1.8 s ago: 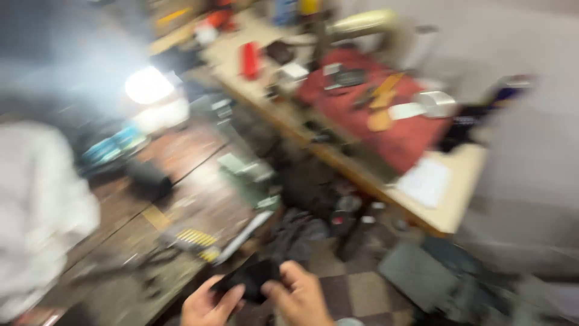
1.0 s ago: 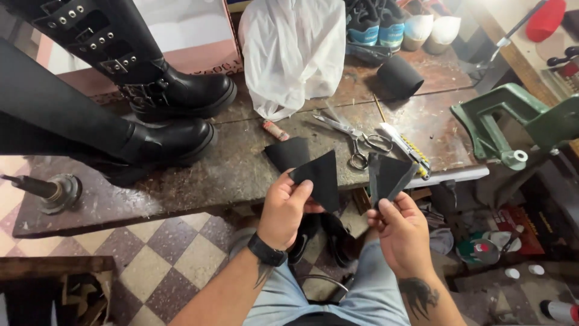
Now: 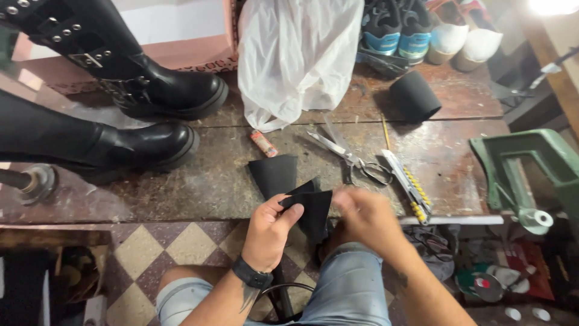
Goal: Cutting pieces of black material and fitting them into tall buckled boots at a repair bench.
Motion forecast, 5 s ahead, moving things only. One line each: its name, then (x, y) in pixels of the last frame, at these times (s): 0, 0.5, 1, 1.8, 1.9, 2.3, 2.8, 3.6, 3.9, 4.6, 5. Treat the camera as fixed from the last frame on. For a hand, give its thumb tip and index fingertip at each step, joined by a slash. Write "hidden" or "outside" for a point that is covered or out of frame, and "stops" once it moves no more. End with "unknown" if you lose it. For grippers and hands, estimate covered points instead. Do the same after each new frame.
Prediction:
black triangular offcut: (313, 211) (341, 185) (353, 178) stops
bunch of black and grey offcuts: (307, 188) (333, 169) stops
large metal scissors: (348, 158) (384, 136) (420, 149) (415, 164) stops
black trapezoid elastic piece: (273, 175) (273, 175) (278, 175) (273, 179) (273, 180) (257, 175) (265, 182) (265, 192) (265, 192) (255, 213) (254, 230)
black trapezoid elastic piece: hidden hidden hidden hidden hidden (289, 177) (281, 179) (265, 183) stops
left hand: (300, 205)/(294, 218) (328, 180)/(324, 171) (280, 182)/(263, 154) (265, 169)/(263, 158) (266, 170)/(263, 161) (245, 160)/(243, 155) (251, 178)/(250, 170) (261, 223)/(257, 222) (260, 222)/(258, 216) (242, 211)/(241, 215) (244, 223)/(244, 222)
right hand: (336, 199)/(332, 197) (385, 143)/(389, 135) (421, 156)/(428, 146) (300, 184)/(308, 160) (293, 182)/(297, 160) (306, 178)/(311, 161) (282, 192)/(280, 187) (277, 216)/(283, 206) (277, 216)/(284, 208) (271, 213)/(276, 214) (267, 208)/(271, 207)

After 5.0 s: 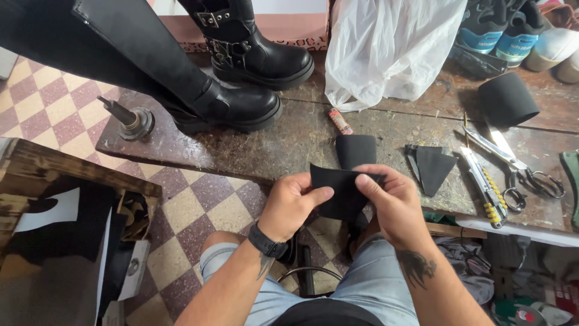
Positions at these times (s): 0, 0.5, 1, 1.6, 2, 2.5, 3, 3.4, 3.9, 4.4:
black trapezoid elastic piece: (342, 192) (340, 189) (338, 182) (337, 185) (344, 194) (265, 153) (205, 161) (324, 57) (211, 85) (218, 73)
tall black buckled boot: (147, 56) (147, 56) (147, 56) (147, 56) (175, 60) (209, 65) (273, 87) (263, 113) (250, 124) (252, 121)
left hand: (335, 184)/(333, 183) (314, 168)/(314, 169) (322, 169)/(321, 170) (285, 166)/(290, 161) unknown
right hand: (355, 176)/(357, 176) (369, 171)/(370, 167) (360, 173)/(362, 176) (359, 178)/(369, 189) (365, 184)/(369, 180) (286, 142)/(282, 151) (200, 163)/(188, 138) (336, 94)/(332, 94) (271, 57)/(265, 45) (256, 58)/(279, 28)

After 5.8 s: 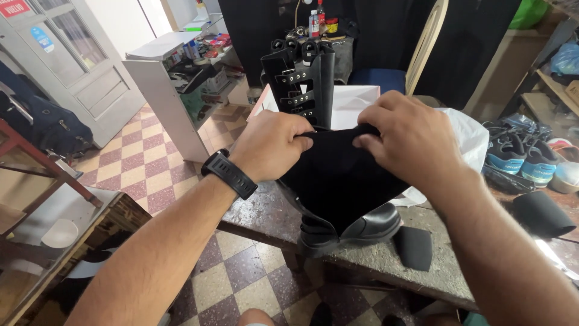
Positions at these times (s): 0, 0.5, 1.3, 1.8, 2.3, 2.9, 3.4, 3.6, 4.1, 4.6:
black trapezoid elastic piece: (333, 154) (319, 155) (321, 156) (328, 157) (327, 158) (325, 155) (320, 153) (323, 152) (329, 152) (335, 154)
left hand: (307, 142)/(313, 136) (292, 143)/(289, 140) (295, 143)/(297, 139) (295, 141)/(299, 141) (293, 142)/(298, 143) (295, 140)/(293, 144) (297, 136)/(302, 129) (295, 138)/(302, 129) (309, 144)/(310, 131) (307, 146)/(313, 132)
right hand: (362, 140)/(362, 121) (348, 141)/(345, 128) (348, 143)/(350, 133) (359, 150)/(349, 129) (358, 147)/(344, 135) (356, 141)/(339, 126) (352, 134)/(340, 121) (351, 134)/(341, 118) (352, 143)/(339, 126) (359, 145)/(347, 133)

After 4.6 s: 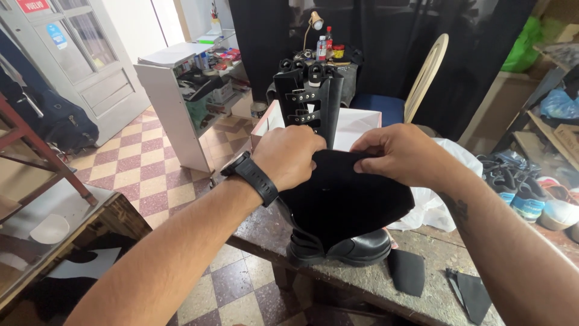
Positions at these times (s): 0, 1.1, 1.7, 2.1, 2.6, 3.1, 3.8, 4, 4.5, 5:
black trapezoid elastic piece: (337, 172) (315, 169) (328, 163) (334, 168) (313, 170) (312, 159) (327, 164) (325, 164) stops
tall black buckled boot: (337, 213) (310, 218) (311, 216) (321, 203) (312, 209) (305, 203) (313, 206) stops
left hand: (312, 162)/(318, 150) (325, 150)/(313, 152) (313, 172)/(315, 171) (314, 175)/(337, 164) (287, 165)/(313, 156) (287, 151)/(279, 167) (312, 161)/(313, 163) (310, 170)/(316, 165) (296, 181)/(305, 165) (304, 180)/(302, 172)
right hand: (361, 166)/(350, 153) (326, 169)/(328, 166) (284, 238)/(321, 191) (341, 236)/(320, 220) (335, 154)/(332, 144) (341, 156)/(338, 148) (347, 158)/(344, 136) (344, 157)/(343, 148) stops

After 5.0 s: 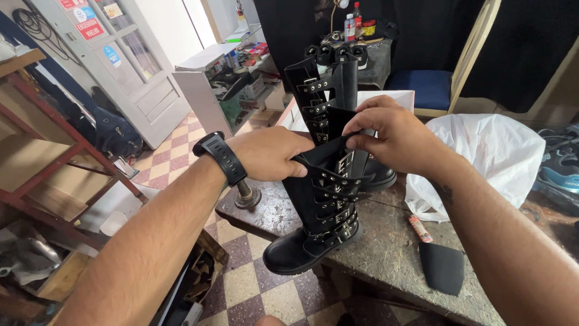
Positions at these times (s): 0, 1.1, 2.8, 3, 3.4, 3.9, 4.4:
black trapezoid elastic piece: (326, 154) (324, 162) (331, 166) (325, 161) (323, 156) stops
tall black buckled boot: (321, 197) (321, 200) (333, 201) (327, 196) (324, 195) stops
thin brass-coloured marking pen: (559, 262) (559, 262) (559, 262) (535, 250) (430, 197) (354, 154) (348, 150)
left hand: (306, 173)/(307, 164) (298, 170)/(354, 150) (299, 174)/(353, 150) (300, 172)/(356, 147) (296, 171)/(356, 139) stops
right hand: (346, 144)/(347, 133) (345, 146)/(342, 135) (564, 275)/outside unknown

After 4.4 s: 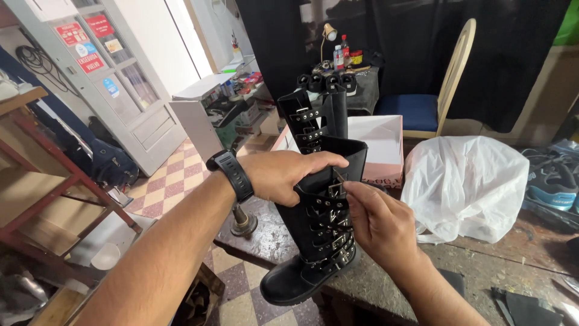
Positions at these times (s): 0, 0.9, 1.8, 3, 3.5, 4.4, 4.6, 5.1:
tall black buckled boot: (318, 222) (317, 221) (306, 222) (314, 220) (313, 220) (317, 219) stops
thin brass-coloured marking pen: (341, 178) (343, 188) (305, 194) (321, 222) (319, 216) (318, 215) (326, 218) (336, 213)
right hand: (351, 198)/(348, 185) (352, 197)/(346, 190) (320, 215)/(314, 204) (335, 248)/(332, 240) (329, 241)/(324, 227) (328, 240)/(323, 225) (335, 242)/(333, 228) (340, 232)/(334, 222)

